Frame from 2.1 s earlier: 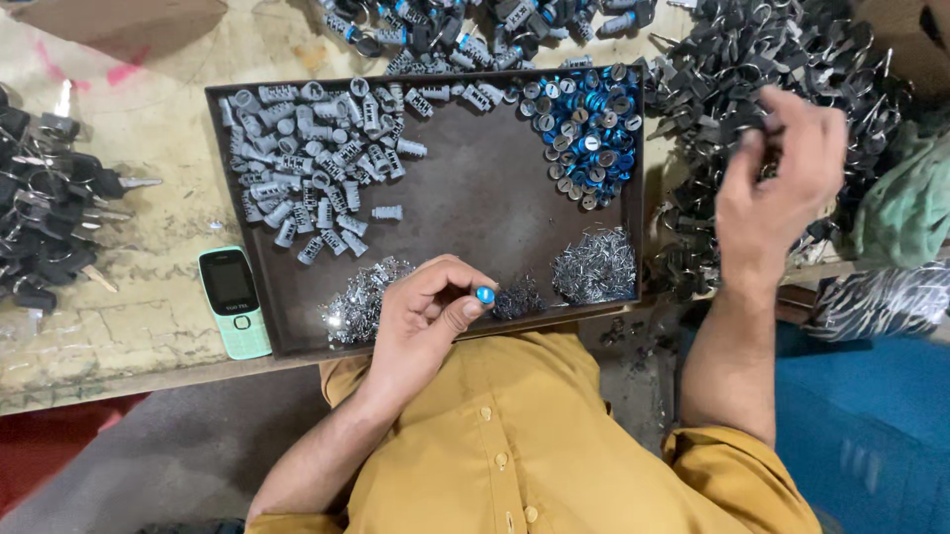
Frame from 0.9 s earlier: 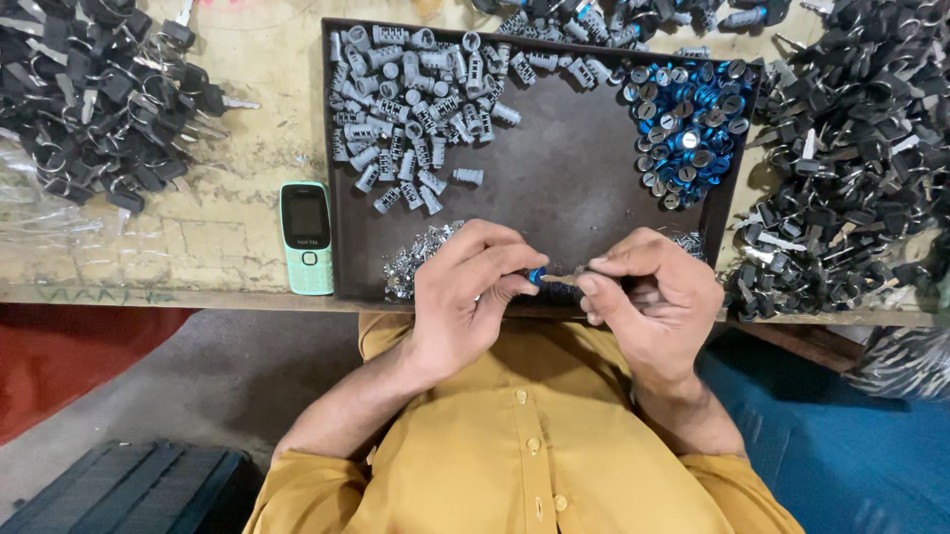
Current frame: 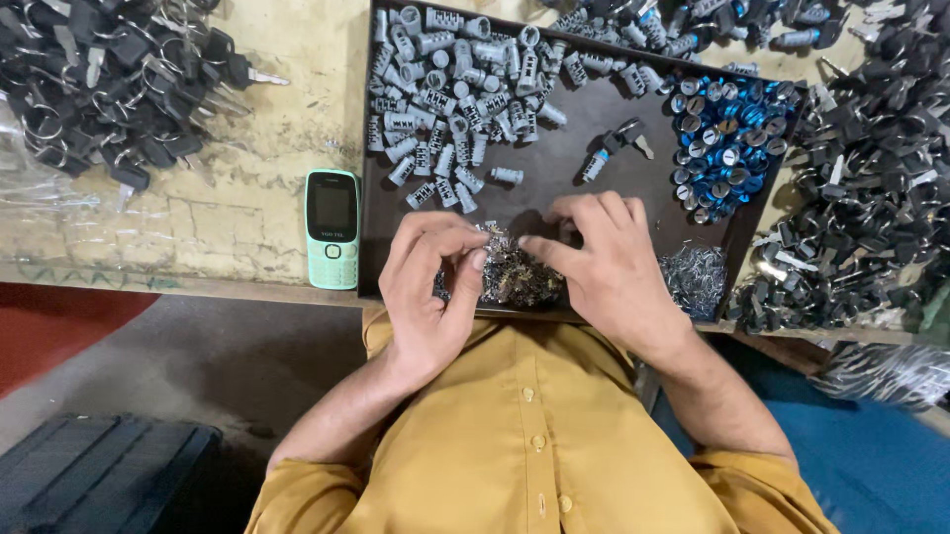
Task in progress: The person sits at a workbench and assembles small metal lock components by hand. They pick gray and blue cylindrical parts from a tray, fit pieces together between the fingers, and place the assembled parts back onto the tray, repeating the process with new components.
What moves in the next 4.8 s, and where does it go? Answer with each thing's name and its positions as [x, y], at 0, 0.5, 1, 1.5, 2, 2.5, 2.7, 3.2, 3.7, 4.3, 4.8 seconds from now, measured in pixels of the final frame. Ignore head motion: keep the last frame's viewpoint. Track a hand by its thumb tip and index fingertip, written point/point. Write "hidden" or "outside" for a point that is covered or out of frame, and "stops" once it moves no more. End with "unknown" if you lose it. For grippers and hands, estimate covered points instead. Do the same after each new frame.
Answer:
left hand: [480, 252]/[478, 238] [532, 276]/[535, 262] [544, 279]/[544, 267] [574, 323]/[570, 308] [600, 326]/[594, 325] [605, 304]/[596, 307] [615, 299]/[609, 303] [613, 298]/[601, 301] [628, 300]/[620, 303] [615, 302]/[608, 306] [617, 295]/[610, 300]
right hand: [567, 254]/[530, 243] [574, 232]/[572, 220] [577, 237]/[578, 223] [591, 320]/[599, 310] [635, 298]/[661, 274] [659, 254]/[669, 247] [668, 250]/[678, 241] [656, 252]/[671, 243] [637, 308]/[652, 301] [630, 303]/[636, 293] [619, 305]/[634, 293]

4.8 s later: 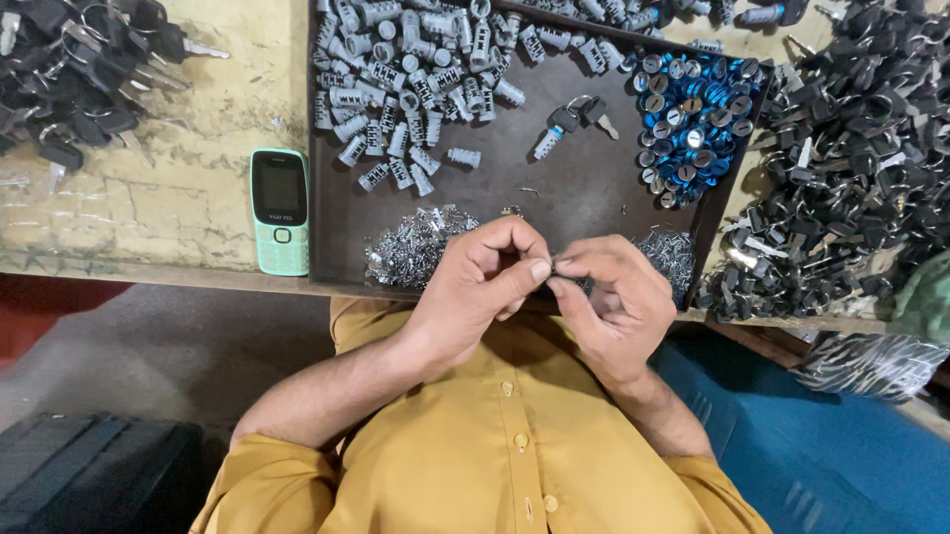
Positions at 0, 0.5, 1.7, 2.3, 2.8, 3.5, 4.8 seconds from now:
left hand: [547, 267]/[540, 272] [541, 271]/[532, 277] [555, 292]/[545, 295] [551, 290]/[541, 283] [565, 278]/[559, 281] [587, 284]/[585, 293] [445, 222]/[434, 225]
right hand: [552, 279]/[566, 266] [561, 278]/[565, 271] [579, 298]/[572, 288] [568, 288]/[572, 276] [673, 279]/[681, 269] [593, 295]/[614, 294] [509, 126]/[524, 92]

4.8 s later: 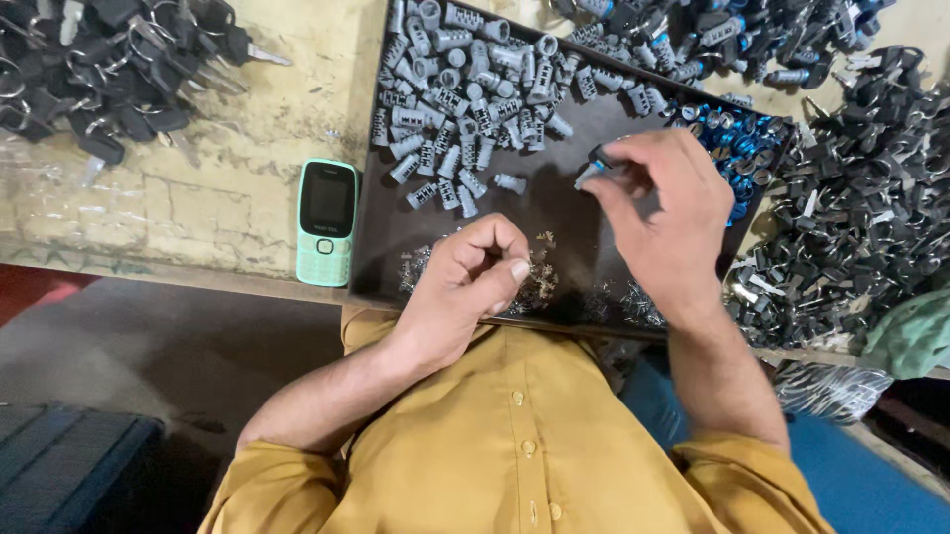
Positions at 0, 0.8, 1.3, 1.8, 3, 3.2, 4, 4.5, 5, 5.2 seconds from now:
gray slotted lock cylinder: [589, 175] [562, 284] [588, 314] [579, 331] hidden hidden hidden hidden hidden hidden
left hand: [526, 271]/[516, 274] [541, 288]/[530, 290] [570, 316]/[553, 314] [565, 334]/[538, 327] [557, 298]/[555, 294] [549, 298]/[550, 291] [582, 324]/[579, 316] [584, 331]/[584, 322] [583, 337]/[579, 328] [585, 338]/[583, 330]
right hand: [588, 186]/[611, 160] [562, 283]/[561, 263] [599, 303]/[596, 296] [602, 316]/[590, 308] [625, 256]/[641, 242] [692, 201]/[709, 187] [675, 214]/[690, 206] [685, 212]/[694, 203] [688, 211]/[691, 198] [719, 221]/[724, 206]

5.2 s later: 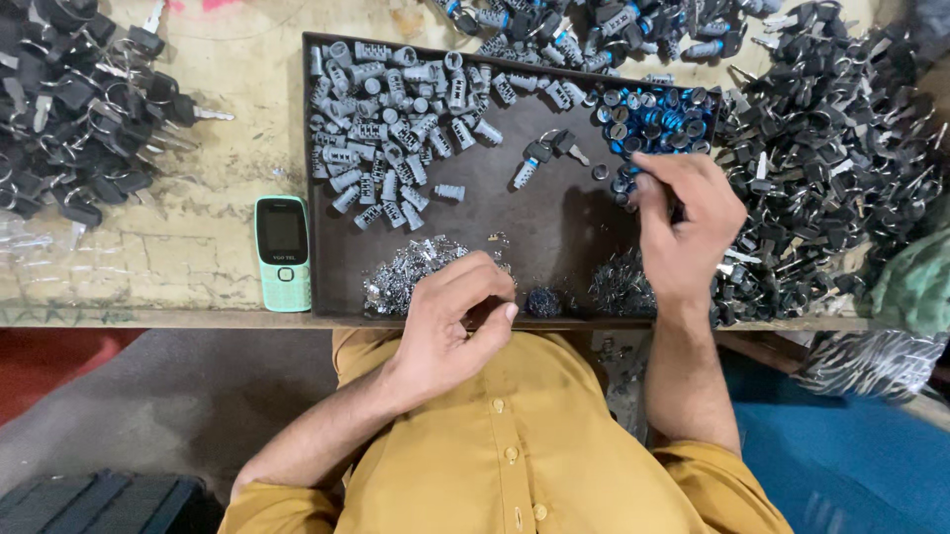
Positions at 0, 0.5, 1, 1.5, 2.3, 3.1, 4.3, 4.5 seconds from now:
gray lock cylinder with blue cap: [524, 174] [524, 174] [524, 174] [524, 174] [524, 326] [568, 199] hidden hidden
pair of black-headed keys on a ring: [554, 145] [554, 145] [554, 145] [554, 145] [534, 303] [611, 141] hidden hidden
gray slotted lock cylinder: hidden [539, 291] [516, 290] [475, 261] [494, 294] [626, 95] hidden hidden
blue metal lock cap: [632, 168] [551, 281] [521, 285] [481, 255] [503, 293] [622, 116] hidden hidden
left hand: [510, 310]/[505, 301] [540, 306]/[534, 295] [526, 294]/[513, 231] [479, 261]/[487, 253] [488, 297]/[508, 274] [451, 281]/[442, 257] [521, 322]/[520, 314] [538, 329]/[535, 321]
right hand: [636, 180]/[634, 163] [556, 294]/[558, 263] [524, 343]/[529, 280] [567, 168]/[588, 108] [540, 311]/[534, 297] [639, 212]/[649, 180] [533, 322]/[540, 314] [544, 332]/[557, 323]

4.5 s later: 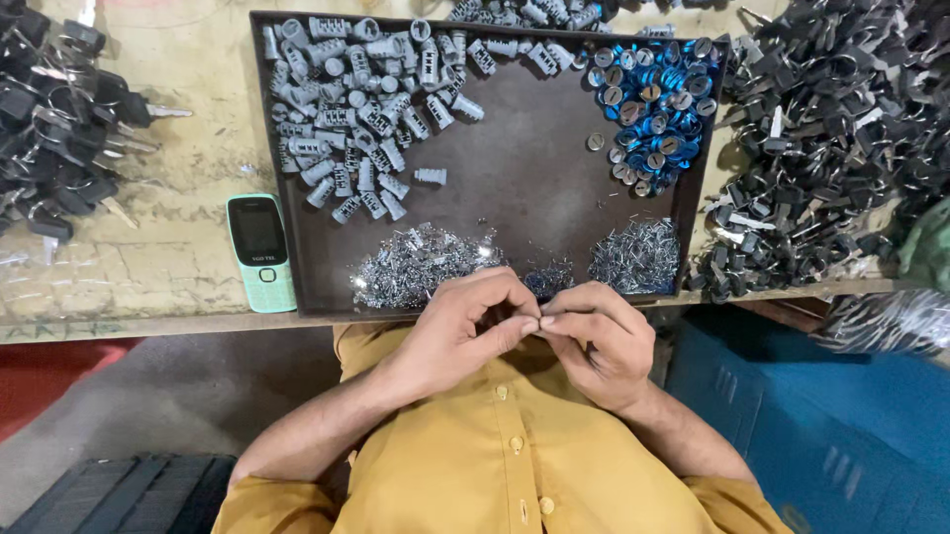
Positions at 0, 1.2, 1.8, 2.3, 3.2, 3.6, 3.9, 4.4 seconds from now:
left hand: [529, 325]/[525, 316] [526, 296]/[519, 300] [527, 296]/[529, 298] [527, 292]/[522, 298] [561, 308]/[551, 314] [538, 288]/[539, 295] [532, 287]/[533, 293] [523, 289]/[527, 293]
right hand: [538, 326]/[550, 318] [559, 293]/[558, 287] [548, 294]/[559, 291] [546, 287]/[547, 276] [701, 248]/[704, 268] [549, 298]/[570, 296] [545, 291]/[565, 291] [538, 294]/[557, 291]

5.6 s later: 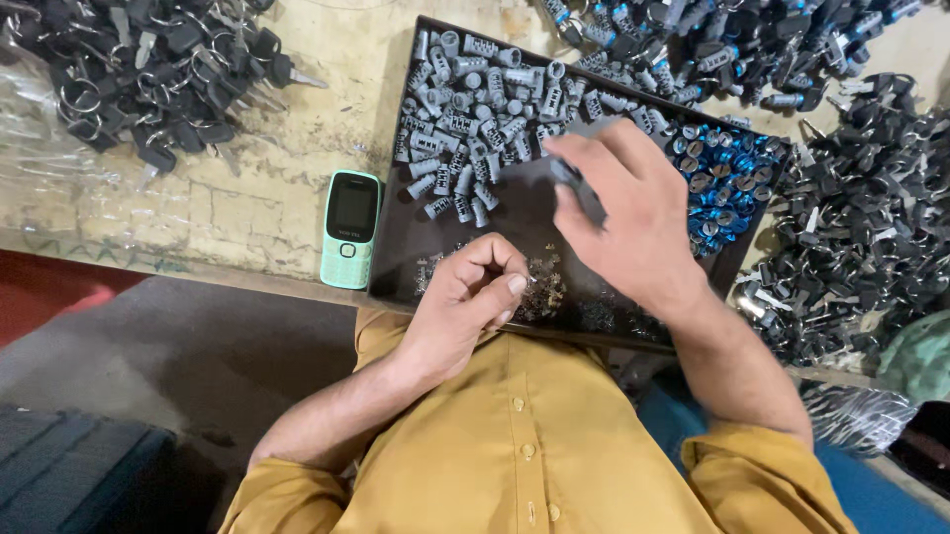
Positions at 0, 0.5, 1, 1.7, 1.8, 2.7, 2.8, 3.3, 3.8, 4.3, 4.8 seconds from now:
gray slotted lock cylinder: [563, 171] [578, 297] [582, 316] [579, 315] [584, 308] [584, 313] [583, 315] [585, 307] [588, 309] stops
blue metal lock cap: [666, 208] [666, 208] [666, 208] [666, 208] [666, 208] [666, 208] [666, 208] [666, 208] [666, 208] [633, 256] [594, 306]
left hand: [524, 280]/[516, 287] [566, 294]/[558, 298] [586, 324]/[569, 317] [586, 317]/[565, 317] [585, 313]/[574, 318] [594, 309]/[580, 310] [592, 310]/[574, 311] [591, 313]/[586, 315] [594, 307]/[594, 300] [593, 310]/[595, 301] [619, 331]/[618, 318]
right hand: [564, 193]/[562, 160] [593, 301]/[597, 276] [613, 317]/[605, 301] [606, 319]/[608, 302] [611, 313]/[612, 295] [610, 313]/[613, 298] [610, 315]/[613, 301] [617, 317]/[621, 297] [600, 302]/[619, 275] [662, 257]/[676, 253] [627, 323]/[633, 301]

